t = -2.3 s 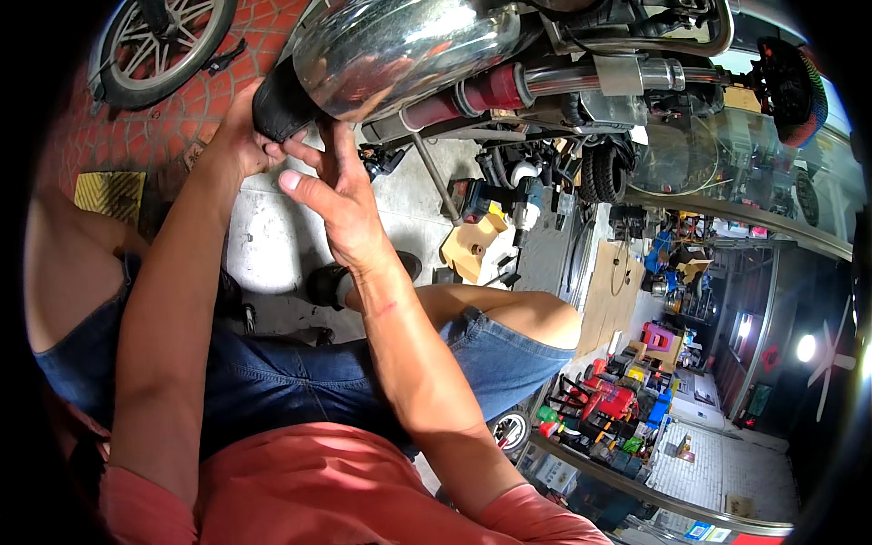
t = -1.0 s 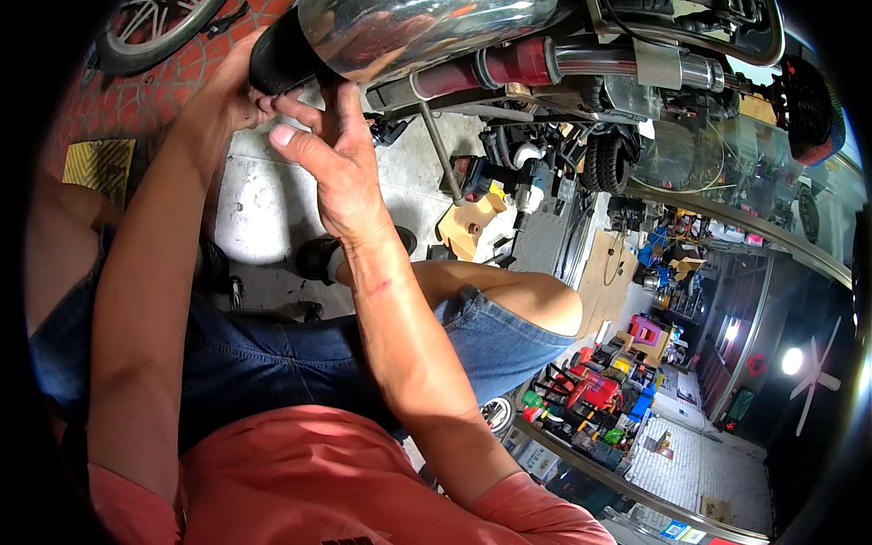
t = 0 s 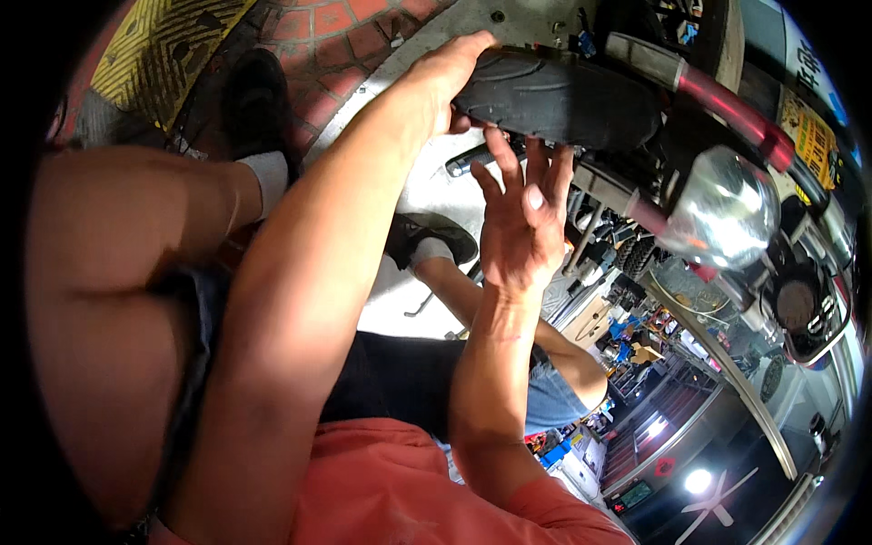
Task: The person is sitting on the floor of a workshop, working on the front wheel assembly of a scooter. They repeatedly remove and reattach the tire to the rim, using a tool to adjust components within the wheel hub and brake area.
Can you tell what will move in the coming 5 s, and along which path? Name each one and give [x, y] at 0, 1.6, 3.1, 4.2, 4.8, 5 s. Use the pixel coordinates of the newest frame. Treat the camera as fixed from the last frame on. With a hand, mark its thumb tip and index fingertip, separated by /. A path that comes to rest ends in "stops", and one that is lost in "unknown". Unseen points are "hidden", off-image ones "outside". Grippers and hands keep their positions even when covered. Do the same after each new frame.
small scooter wheel with black tire: [559, 99] [422, 88] stops
left hand: [495, 34]/[498, 61] [594, 159]/[596, 157] [646, 150]/[624, 176] [650, 136]/[628, 171] [622, 119]/[612, 158] [632, 124]/[608, 175]
right hand: [536, 191]/[560, 130] [480, 305]/[477, 267] [463, 287]/[453, 257] [465, 278]/[457, 254] [465, 284]/[454, 251] [473, 292]/[474, 246]

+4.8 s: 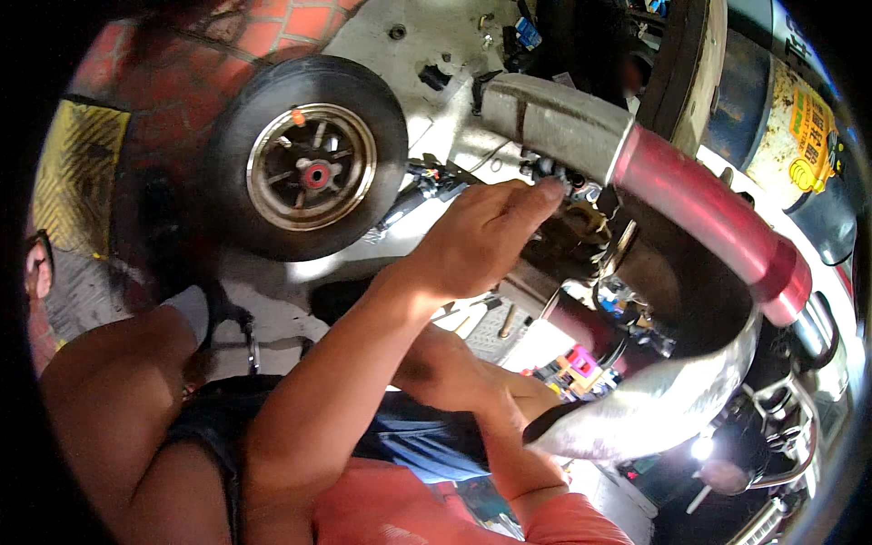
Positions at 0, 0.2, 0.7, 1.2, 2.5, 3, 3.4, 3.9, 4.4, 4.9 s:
left hand: [552, 187]/[550, 223] [569, 191]/[546, 240] [425, 136]/[426, 107] [326, 91]/[349, 130] [330, 241]/[317, 240] [314, 241]/[304, 233] [403, 137]/[401, 120] [404, 110]/[395, 88] [397, 117]/[391, 116] [438, 172]/[445, 160]
right hand: [390, 378]/[379, 343] [400, 382]/[398, 335] [611, 477]/[618, 455] [380, 350]/[373, 350] [397, 316]/[392, 317] [413, 352]/[405, 353] unknown

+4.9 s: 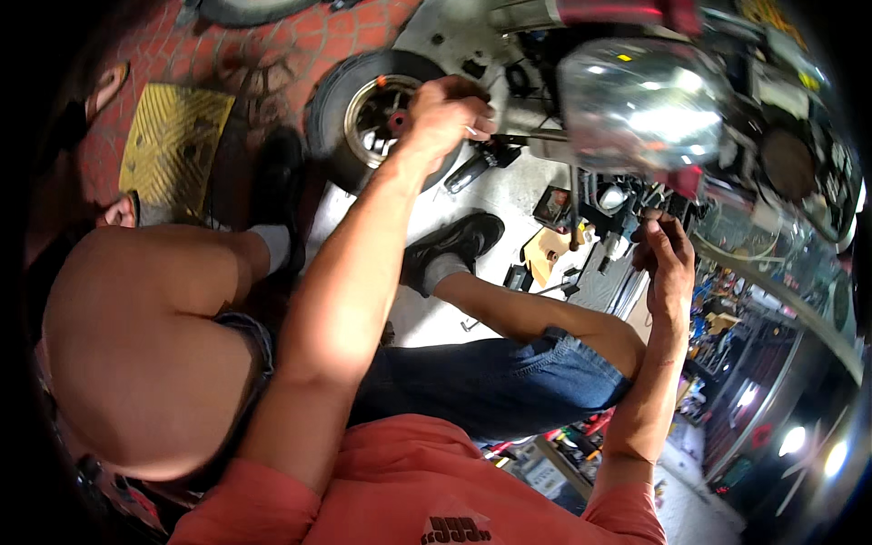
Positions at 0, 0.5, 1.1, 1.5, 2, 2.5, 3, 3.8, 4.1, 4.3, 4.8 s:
small flat metal tool: [477, 132] [553, 125] [567, 122] [569, 121] stops
left hand: [484, 102]/[488, 99] [541, 125]/[543, 127] [555, 128]/[552, 131] [562, 129]/[561, 133] [560, 125]/[559, 125] [559, 128]/[556, 130] [560, 128]/[560, 129] [577, 135]/[564, 133] [579, 136]/[564, 133] [583, 139]/[566, 137] [572, 133]/[562, 138]
right hand: [655, 222]/[647, 218] [668, 165]/[623, 152] [649, 144]/[610, 129] [645, 148]/[610, 139] [651, 152]/[615, 150] [648, 139]/[625, 125] [627, 120]/[606, 140] [639, 147]/[607, 136] [635, 140]/[605, 133] stops

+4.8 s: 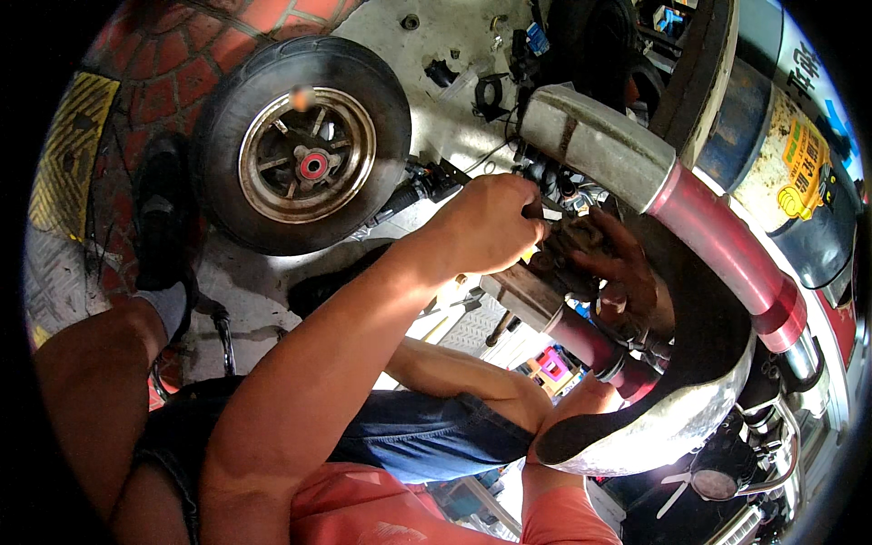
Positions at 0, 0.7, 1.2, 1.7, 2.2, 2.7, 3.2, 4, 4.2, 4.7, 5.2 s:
small flat metal tool: [548, 214] [545, 214] [546, 212] [545, 214] [545, 213] [546, 213] [546, 212] [550, 214] [549, 214] [549, 216] [552, 231]
left hand: [541, 228]/[525, 223] [525, 222]/[513, 227] [531, 228]/[514, 226] [527, 229]/[512, 232] [526, 222]/[511, 220] [523, 225]/[504, 223] [521, 229]/[503, 225] [529, 232]/[514, 226] [527, 230]/[513, 226] [541, 231]/[533, 240] [551, 242]/[537, 242]

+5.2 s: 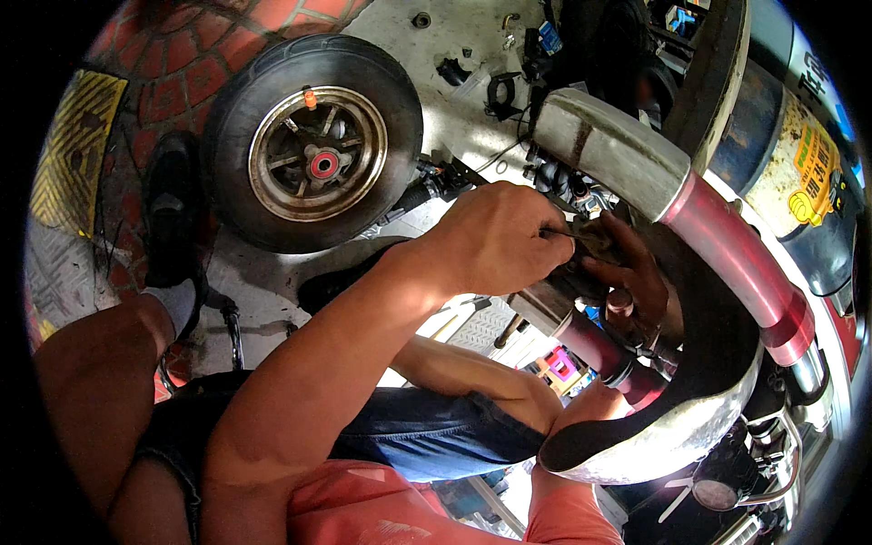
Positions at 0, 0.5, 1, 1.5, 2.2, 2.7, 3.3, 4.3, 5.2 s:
small flat metal tool: [561, 233] [572, 246] [575, 239] [573, 206] [553, 214] [552, 213] [554, 212] stops
left hand: [560, 244]/[547, 243] [565, 262]/[549, 256] [575, 256]/[548, 255] [568, 229]/[538, 236] [529, 217]/[513, 230] [529, 226]/[508, 233] [532, 225]/[514, 230] stops
right hand: [609, 308]/[589, 258] [618, 298]/[591, 258] [614, 296]/[587, 262] [609, 300]/[589, 262] [613, 300]/[590, 260] [611, 297]/[589, 261] [604, 295]/[587, 258] [603, 295]/[593, 256] [596, 266]/[609, 217]

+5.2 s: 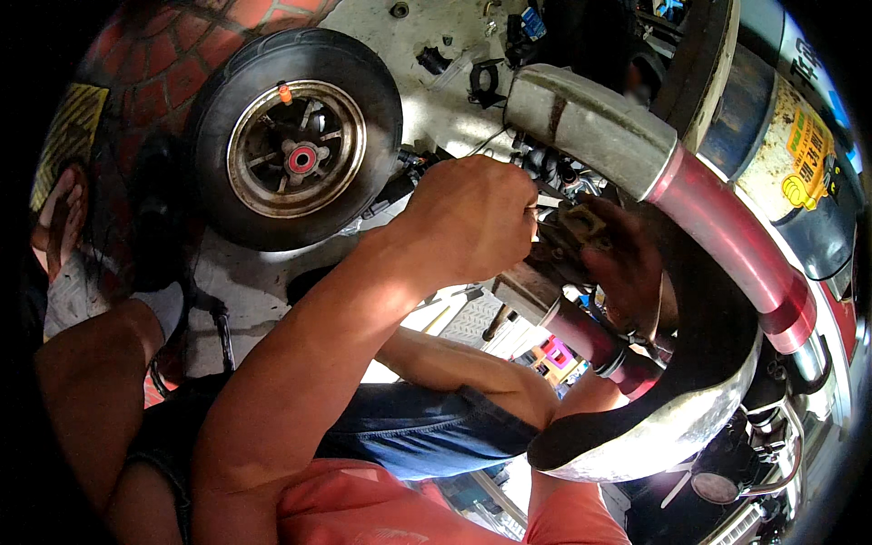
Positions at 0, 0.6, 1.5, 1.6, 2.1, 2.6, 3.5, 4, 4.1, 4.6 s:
left hand: [523, 217]/[504, 219] [530, 223]/[512, 223] [533, 226]/[510, 225] [538, 225]/[518, 223] [543, 222]/[524, 218] [537, 225]/[523, 239] [538, 225]/[518, 235] [543, 226]/[524, 225] [542, 228]/[524, 227] [550, 233]/[522, 231]
right hand: [586, 253]/[597, 202] [586, 249]/[598, 207] [600, 245]/[600, 208] [601, 245]/[601, 208] [600, 247]/[601, 209] [599, 246]/[604, 214] [608, 243]/[605, 213] stops

